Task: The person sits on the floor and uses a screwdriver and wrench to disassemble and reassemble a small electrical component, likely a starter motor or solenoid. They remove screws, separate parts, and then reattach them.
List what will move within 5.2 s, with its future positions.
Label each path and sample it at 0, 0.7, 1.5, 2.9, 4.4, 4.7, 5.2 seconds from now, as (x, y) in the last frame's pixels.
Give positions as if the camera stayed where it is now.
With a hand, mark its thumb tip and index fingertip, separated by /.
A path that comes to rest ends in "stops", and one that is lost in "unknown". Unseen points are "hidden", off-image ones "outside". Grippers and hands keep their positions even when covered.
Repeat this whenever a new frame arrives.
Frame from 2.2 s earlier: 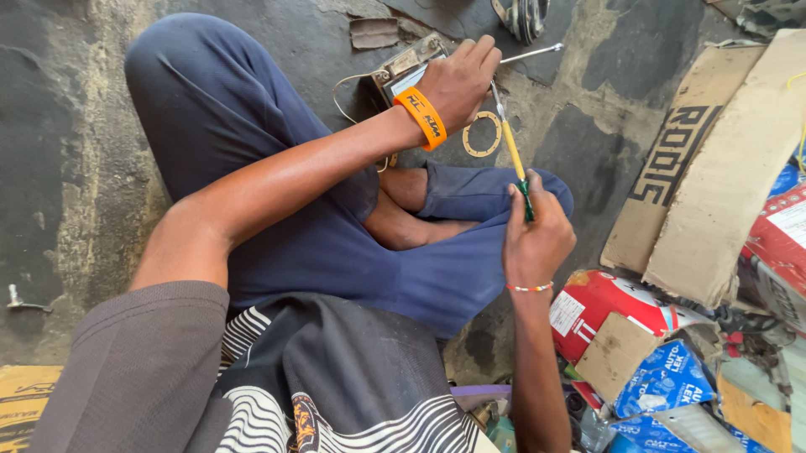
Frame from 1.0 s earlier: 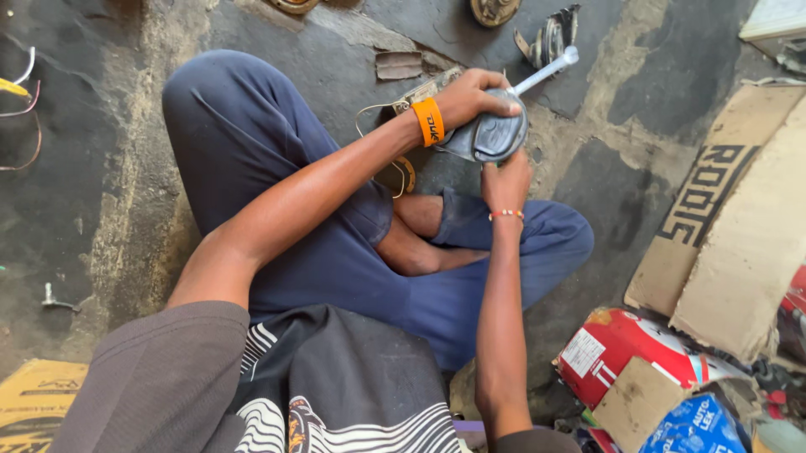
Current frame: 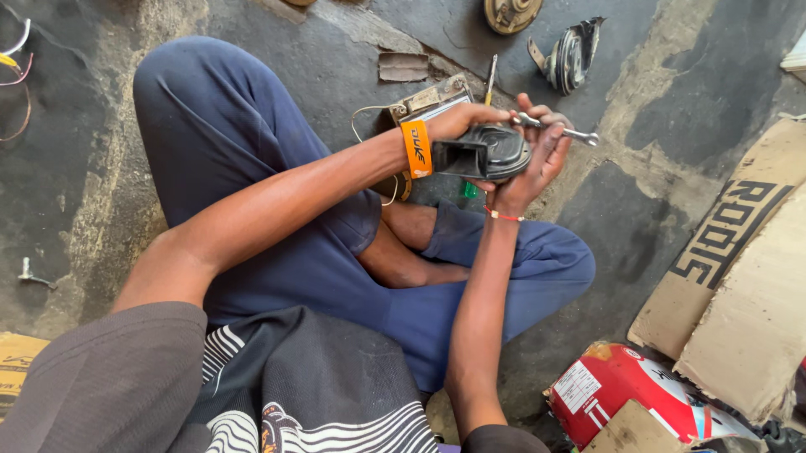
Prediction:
black and brass vehicle horn: (489, 152) (508, 130) (501, 96) (481, 118) stops
small silver wrench: (555, 128) (546, 135) (557, 151) (538, 130) stops
left hand: (506, 109)/(521, 134) (525, 134)/(492, 110) (493, 126)/(502, 65) (472, 135)/(500, 93) (477, 139)/(492, 112) stops
right hand: (560, 132)/(542, 124) (529, 141)/(519, 128) (565, 146)/(547, 137) (539, 132)/(562, 125) (533, 133)/(551, 129) (533, 130)/(551, 127) (539, 133)/(565, 129)

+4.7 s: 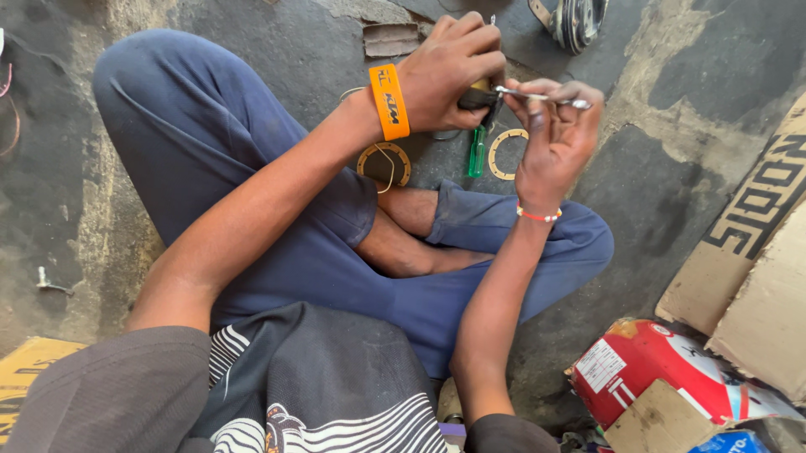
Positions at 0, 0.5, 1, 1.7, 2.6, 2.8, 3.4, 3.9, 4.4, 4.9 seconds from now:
small silver wrench: (542, 97) (549, 96) (548, 96) (569, 93) (546, 93) (545, 94) (539, 90) (548, 95) (534, 103) (521, 115)
right hand: (536, 96)/(558, 91) (544, 99)/(576, 90) (541, 96)/(569, 90) (566, 93)/(583, 92) (571, 93)/(559, 94) (567, 94)/(554, 95) (570, 87)/(552, 86) (576, 95)/(556, 93) (545, 103)/(533, 105) (538, 132)/(531, 129)

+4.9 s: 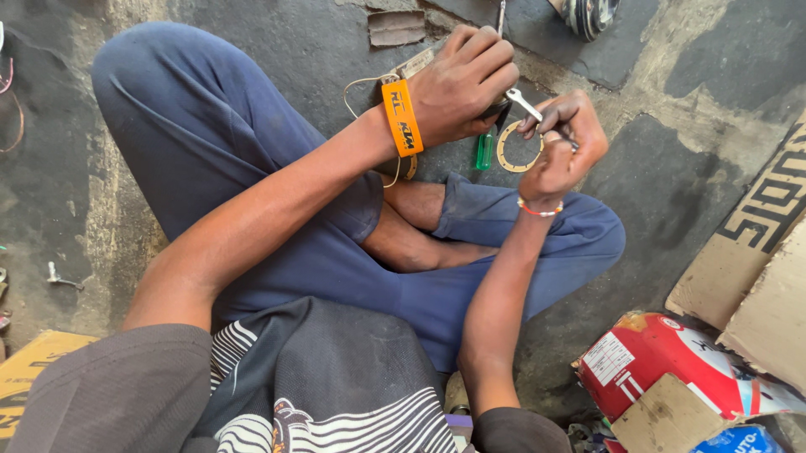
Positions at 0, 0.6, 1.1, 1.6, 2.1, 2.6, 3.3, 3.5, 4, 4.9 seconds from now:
black and brass vehicle horn: (492, 101) (494, 101) (493, 102) (499, 110) (496, 118) (496, 113) (496, 113) (499, 113) (497, 113) (492, 57)
small silver wrench: (534, 113) (550, 102) (540, 105) (547, 105) (527, 105) (546, 114) (545, 122) (542, 115) (559, 113) (557, 122)
left hand: (483, 118)/(502, 81) (487, 115)/(508, 75) (485, 118)/(507, 77) (486, 122)/(500, 91) (488, 127)/(505, 94) (484, 125)/(497, 95) (485, 123)/(498, 91) (485, 122)/(499, 94) (487, 123)/(505, 92) (507, 45)/(490, 38)
right hand: (552, 131)/(544, 128) (564, 110)/(558, 99) (555, 115)/(550, 105) (557, 103)/(554, 106) (533, 94)/(532, 98) (538, 111)/(542, 106) (530, 115)/(532, 109) (531, 116)/(532, 103) (529, 116)/(529, 100) (549, 120)/(557, 109)

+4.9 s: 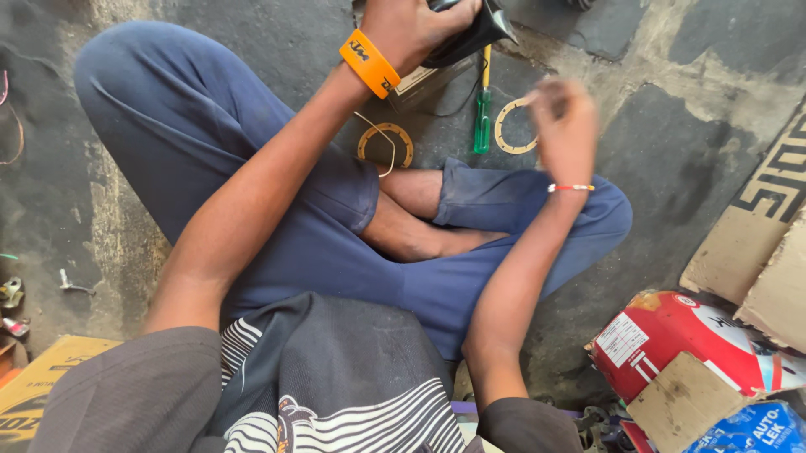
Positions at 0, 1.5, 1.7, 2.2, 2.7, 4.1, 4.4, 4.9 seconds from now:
black and brass vehicle horn: (463, 28) (461, 8) (465, 10) (464, 12) (466, 12) (468, 16) stops
green and yellow screwdriver: (485, 86) (491, 109) (494, 106) (492, 125) (495, 117) (501, 109) (495, 115) (500, 117)
small silver wrench: (539, 91) outside outside outside outside outside outside outside
left hand: (477, 13)/(459, 8) (476, 12)/outside (480, 17)/outside (480, 23)/outside (481, 22)/outside (474, 30)/outside (471, 32)/outside (476, 37)/outside
right hand: (530, 89)/(538, 77) (549, 156)/(555, 116) (544, 141)/(540, 135) (544, 142)/(527, 155) (545, 135)/(540, 156) (523, 159)/(544, 150) (528, 152)/(545, 148) (521, 167)/(537, 157)

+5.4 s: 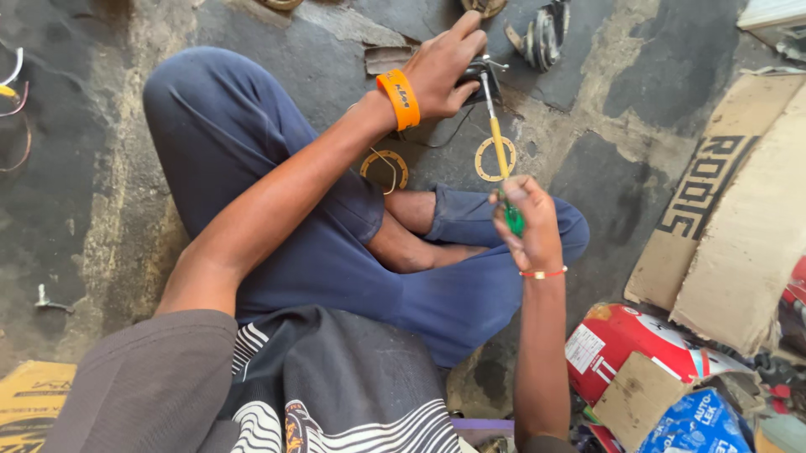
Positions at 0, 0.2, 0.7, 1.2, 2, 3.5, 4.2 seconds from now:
black and brass vehicle horn: (475, 78) (478, 73) (480, 79) (483, 75) (486, 63) (447, 181) (476, 232)
green and yellow screwdriver: (500, 151) (508, 146) (505, 154) (519, 149) (499, 148) (508, 124) (496, 145)
small silver wrench: (495, 64) (495, 63) (498, 66) (501, 61) (505, 51) (457, 129) (457, 129)
left hand: (477, 87)/(477, 47) (479, 85)/(476, 49) (481, 89)/(486, 50) (479, 90)/(486, 53) (480, 71)/(483, 37) (435, 142)/(450, 158) (437, 198)/(493, 227)
right hand: (511, 183)/(505, 189) (512, 185)/(527, 174) (523, 188)/(505, 194) (525, 187)/(540, 177) (513, 187)/(493, 183) (525, 119)/(522, 106) (511, 233)/(485, 195)

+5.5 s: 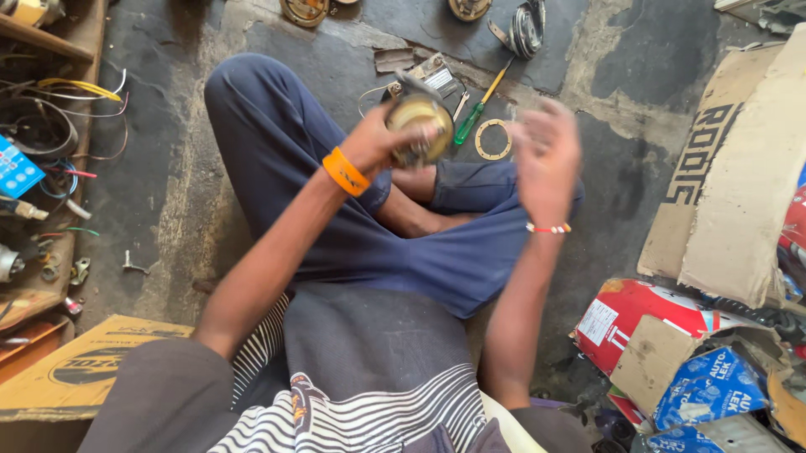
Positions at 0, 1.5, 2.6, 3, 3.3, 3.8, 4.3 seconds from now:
black and brass vehicle horn: (417, 123) (380, 48) (374, 51) (377, 49) (376, 49) (377, 49) (355, 40)
thin black wire: hidden (429, 132) (432, 73) (427, 77) (423, 82) (411, 68) (414, 85)
thin cream wire: (360, 103) (383, 131) stops
left hand: (424, 130)/(428, 117) (393, 53)/(388, 41) (397, 69)/(384, 49) (398, 68)/(386, 48) (400, 68)/(387, 48) (401, 68)/(390, 50) (377, 51)/(361, 33)
right hand: (512, 134)/(541, 111) (431, 137)/(436, 133) (430, 73)/(435, 74) (425, 78)/(429, 78) (423, 81)/(426, 77) (415, 71)/(418, 63) (416, 89)/(414, 79)

